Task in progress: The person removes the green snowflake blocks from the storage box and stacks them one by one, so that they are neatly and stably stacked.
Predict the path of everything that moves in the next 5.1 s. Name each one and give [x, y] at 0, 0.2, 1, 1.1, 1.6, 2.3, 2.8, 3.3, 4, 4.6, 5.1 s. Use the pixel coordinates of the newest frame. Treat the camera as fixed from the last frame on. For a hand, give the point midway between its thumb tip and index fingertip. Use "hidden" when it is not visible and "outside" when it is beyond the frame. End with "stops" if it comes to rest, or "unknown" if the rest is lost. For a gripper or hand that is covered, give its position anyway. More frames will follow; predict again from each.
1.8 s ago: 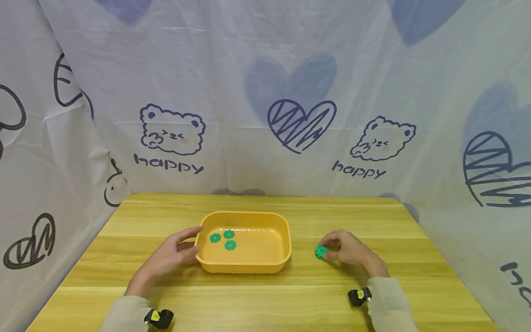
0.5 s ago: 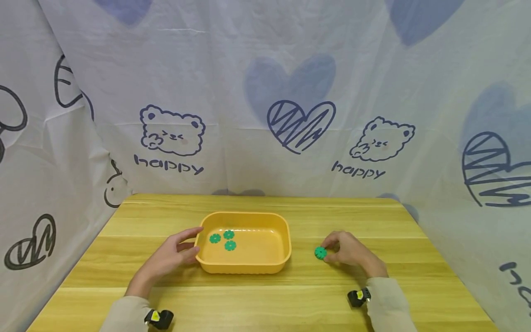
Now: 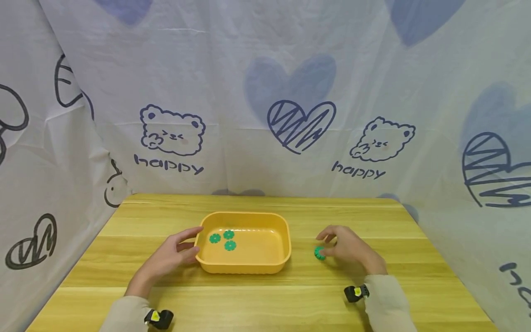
green snowflake block: [231, 245] [231, 245] [231, 245] [231, 245] [230, 247] [236, 251] [238, 253] [246, 250] [283, 240] [311, 243] [318, 246]
right hand: [313, 242] [301, 235] [246, 239] [243, 242] [232, 245] [235, 249] [239, 251] [246, 246] [281, 237] [308, 241] [314, 243]

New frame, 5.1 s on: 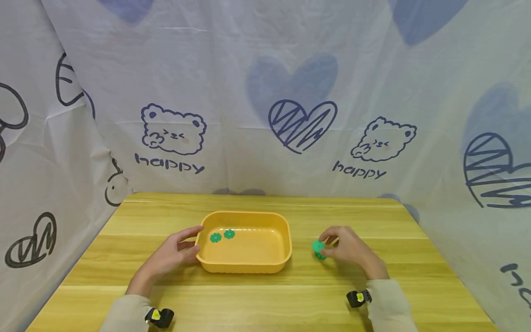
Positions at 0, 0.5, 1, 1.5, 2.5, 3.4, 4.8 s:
green snowflake block: [230, 234] [230, 234] [230, 234] [230, 234] [230, 234] [230, 234] [235, 246]
right hand: [315, 243] [318, 246] [318, 247] [317, 247] [315, 242] [244, 230] [233, 242]

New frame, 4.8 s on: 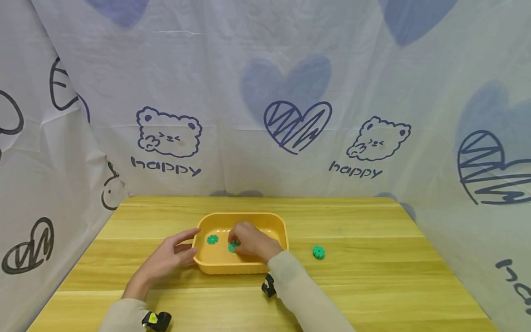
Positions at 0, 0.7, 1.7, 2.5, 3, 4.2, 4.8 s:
green snowflake block: [233, 247] [242, 251] [289, 236] [318, 247] stops
right hand: [231, 244] [241, 248] [285, 234] [313, 244] stops

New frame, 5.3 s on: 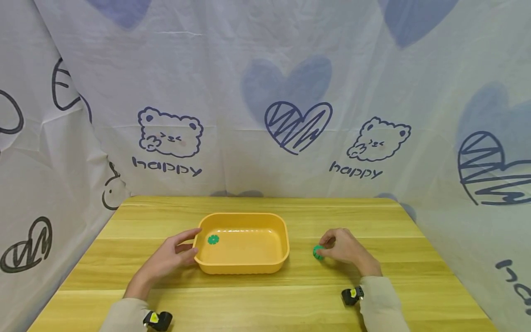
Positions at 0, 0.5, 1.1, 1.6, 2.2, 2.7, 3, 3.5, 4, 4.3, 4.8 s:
right hand: [314, 244] [316, 242] [315, 244] [314, 245] [315, 248] [314, 247] [314, 248] [314, 247] [293, 233] [264, 231] [226, 240]

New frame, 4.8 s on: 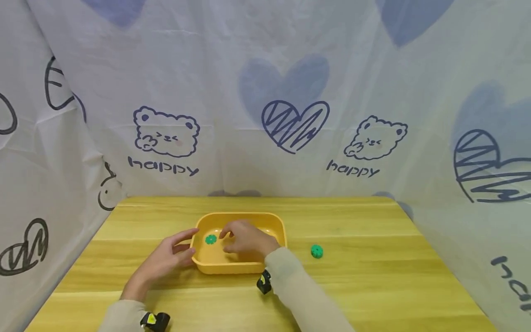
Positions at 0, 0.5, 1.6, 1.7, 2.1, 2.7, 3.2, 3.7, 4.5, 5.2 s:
green snowflake block: [211, 239] [211, 241] [217, 254] [218, 254] [220, 254] [240, 241] [263, 236] [285, 234] [314, 241] [317, 247]
right hand: [223, 240] [212, 243] [219, 251] [220, 251] [221, 251] [240, 238] [262, 233] [283, 232] [310, 238] [313, 244]

